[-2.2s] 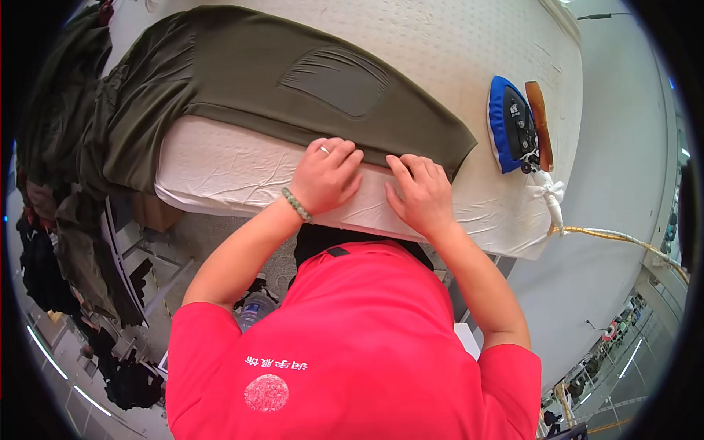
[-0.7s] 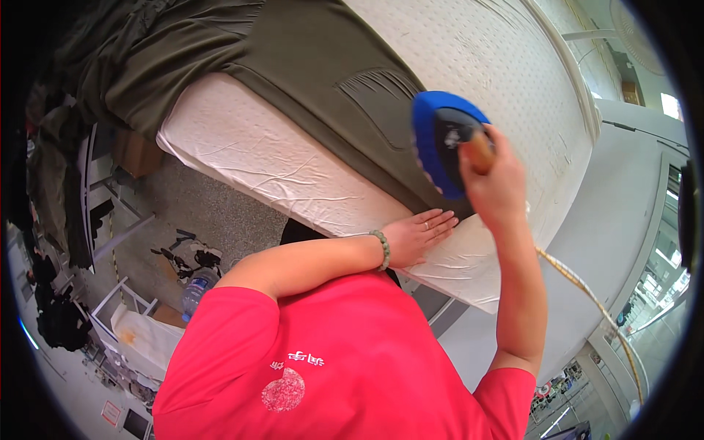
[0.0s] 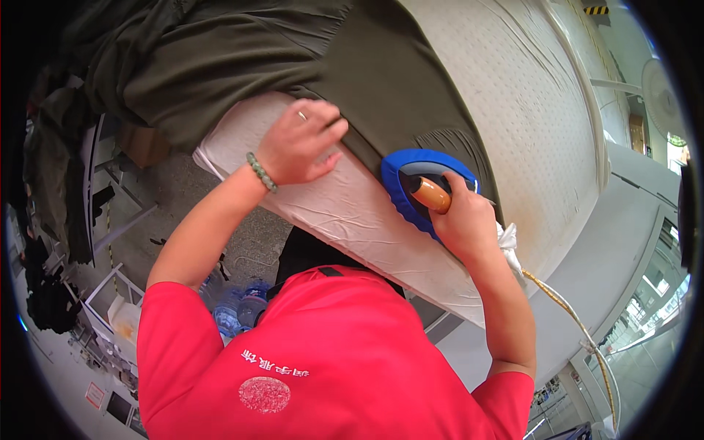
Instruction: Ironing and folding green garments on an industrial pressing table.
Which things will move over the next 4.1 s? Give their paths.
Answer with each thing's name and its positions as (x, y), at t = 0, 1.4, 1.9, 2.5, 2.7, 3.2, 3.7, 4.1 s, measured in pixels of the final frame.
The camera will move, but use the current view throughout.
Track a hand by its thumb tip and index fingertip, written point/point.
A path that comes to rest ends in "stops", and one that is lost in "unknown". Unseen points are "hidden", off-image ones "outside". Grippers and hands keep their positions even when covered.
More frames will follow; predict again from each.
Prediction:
olive green jacket: (308, 60) (330, 53) (309, 48) (331, 19) outside (577, 54) (456, 112) (436, 139)
blue steam iron with wooden handle: (429, 192) (451, 228) (516, 193) (542, 244) stops
left hand: (334, 161)/(339, 142) (453, 155)/(481, 145) outside unknown
right hand: (435, 204)/(445, 175) (456, 238)/(480, 224) (525, 191)/(530, 190) (480, 206)/(499, 196) (499, 225)/(507, 221) (457, 338)/(469, 321) (490, 207)/(504, 196) (569, 237)/(580, 222)

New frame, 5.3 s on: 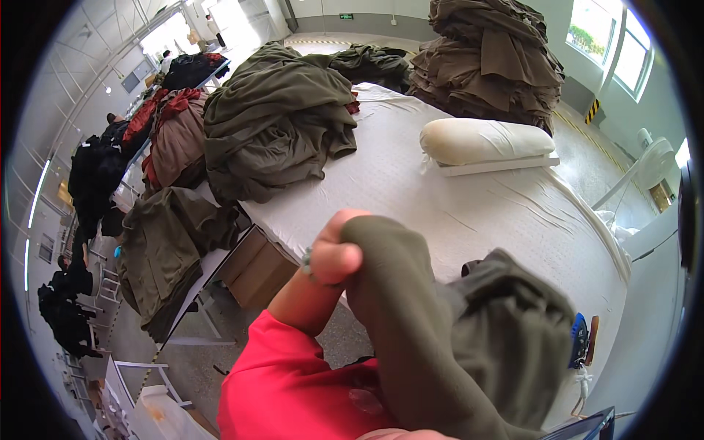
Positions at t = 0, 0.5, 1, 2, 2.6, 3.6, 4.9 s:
olive green jacket: (451, 330) (582, 110) (491, 256) (484, 277) (487, 285) (476, 286) (480, 283)
padded white sleeve pressing arm: (486, 141) (486, 141) (486, 141) (455, 138) (459, 143) stops
left hand: (355, 256)/(387, 273) outside (394, 243)/(389, 246) (390, 135)/(390, 147) (483, 215)/(485, 222) (433, 239)/(437, 229) (298, 242)/(306, 245)

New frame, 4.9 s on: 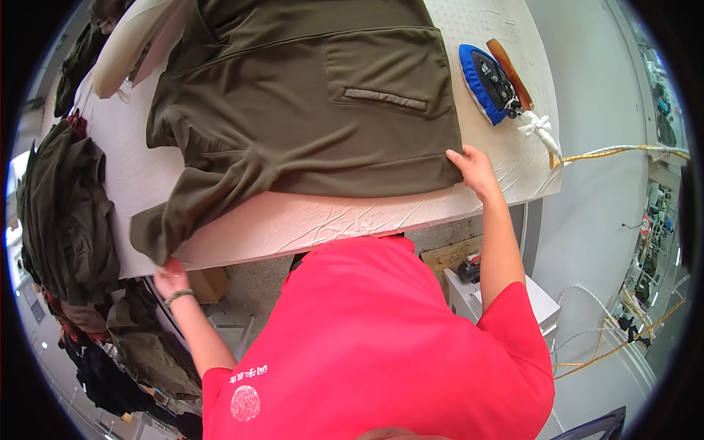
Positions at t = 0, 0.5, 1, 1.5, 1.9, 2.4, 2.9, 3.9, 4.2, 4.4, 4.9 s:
olive green jacket: (308, 104) (307, 100) (310, 104) (308, 109) (304, 123) (308, 136) (301, 132) (306, 123) (306, 127) (304, 125) (307, 132)
left hand: (156, 263)/(160, 257) (256, 172)/(254, 167) (248, 176)/(245, 164) (239, 172)/(234, 159) (265, 188)/(256, 185) (291, 212)/(282, 212) (295, 197)/(288, 193) (201, 235)/(209, 230) (169, 249)/(167, 239) (250, 229)/(251, 225) (371, 185)/(378, 162)
right hand: (449, 154)/(451, 160) (463, 144)/(457, 146) (456, 154)/(452, 155) (458, 158)/(457, 163) (446, 168)/(454, 173) (404, 187)/(407, 180) (346, 190)/(347, 183) (282, 190)/(274, 172) (281, 193)/(271, 169) (279, 190)/(267, 171) (454, 171)/(460, 168)

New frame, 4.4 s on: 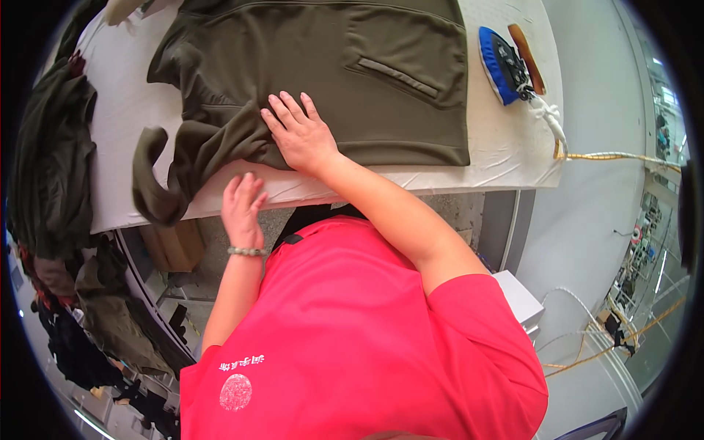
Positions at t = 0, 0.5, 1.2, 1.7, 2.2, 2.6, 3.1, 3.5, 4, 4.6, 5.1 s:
olive green jacket: (313, 77) (316, 83) (324, 94) (321, 80) (321, 80) (321, 80) (323, 86) (330, 82) (343, 96) (340, 98) (312, 82)
blue steam iron with wooden handle: (507, 65) (507, 65) (507, 65) (507, 65) (507, 65) (507, 65) (507, 65) (507, 65) (501, 73) (440, 129) (331, 132)
left hand: (239, 172)/(240, 170) (380, 140)/(391, 116) (335, 126)/(318, 92) (363, 38)/(368, 11) (372, 53)/(375, 23) (364, 100)/(361, 65) (434, 160)/(449, 135) (451, 174)/(457, 138) (469, 187)/(475, 148) (266, 154)/(264, 158) (265, 173)/(270, 179)
right hand: (278, 134)/(268, 111) (461, 145)/(467, 144) (436, 132)/(452, 99) (396, 77)/(418, 44) (400, 113)/(416, 72) (417, 119)/(425, 82) (453, 150)/(456, 153) (464, 150)/(466, 145) (518, 77)/(527, 63) (458, 131)/(453, 103) (344, 134)/(345, 106)

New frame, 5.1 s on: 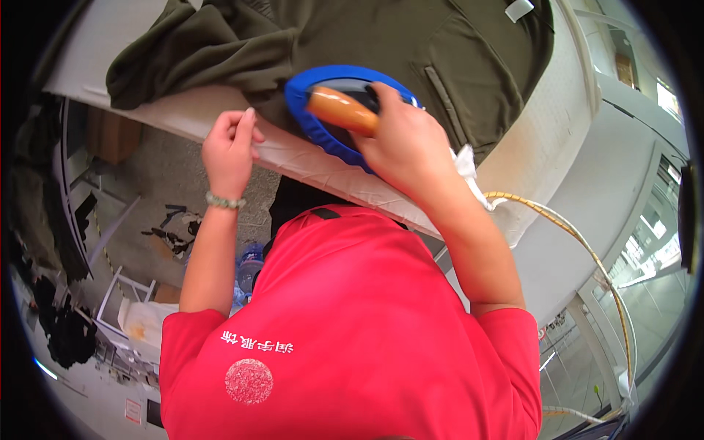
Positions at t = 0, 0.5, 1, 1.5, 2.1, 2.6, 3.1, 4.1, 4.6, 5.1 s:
olive green jacket: (357, 44) (357, 44) (357, 44) (379, 75) (377, 86) (380, 92) (382, 60) (395, 54) (372, 28) hidden
blue steam iron with wooden handle: (350, 115) (441, 104) (497, 142) (534, 171) stops
left hand: (253, 115)/(253, 122) (326, 79)/(330, 85) (396, 54)/(385, 59) (423, 72)/(391, 36) (414, 69)/(385, 30) (405, 64)/(382, 29) (433, 107)/(450, 80) (408, 127)/(424, 90) outside unknown
right hand: (363, 128)/(380, 99) (446, 106)/(462, 108) (505, 141)/(509, 151) (486, 148)/(504, 149) (449, 134)/(450, 147) (458, 138)/(452, 141) (460, 160)/(461, 155) (456, 139)/(474, 116) (504, 119)/(511, 106) (623, 199)/(629, 201)

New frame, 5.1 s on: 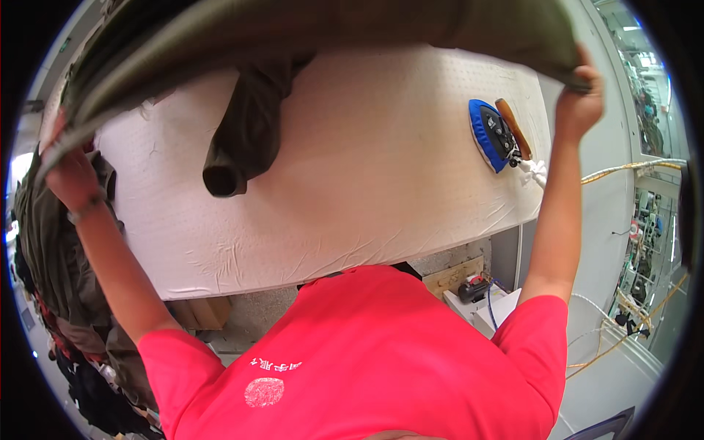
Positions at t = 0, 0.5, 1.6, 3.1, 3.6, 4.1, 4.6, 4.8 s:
olive green jacket: (297, 33) (325, 137) (319, 140) (307, 168) (325, 159) (331, 162) stops
blue steam iron with wooden handle: (496, 134) (496, 134) (497, 134) (318, 233) (495, 176) (501, 169) stops
left hand: (83, 129)/(83, 115) (205, 214)/(209, 209) (213, 245)/(218, 251) (224, 243)/(230, 255) (214, 247)/(221, 255) (215, 234)/(229, 246) (223, 239)/(219, 254) (224, 246)/(218, 254)
right hand: (572, 77)/(576, 74) (471, 166)/(467, 172) (501, 122)/(514, 112) (323, 238)/(332, 226) (498, 169)/(510, 174) (461, 169)/(462, 181) (467, 182)/(472, 191) (469, 185)/(473, 192)

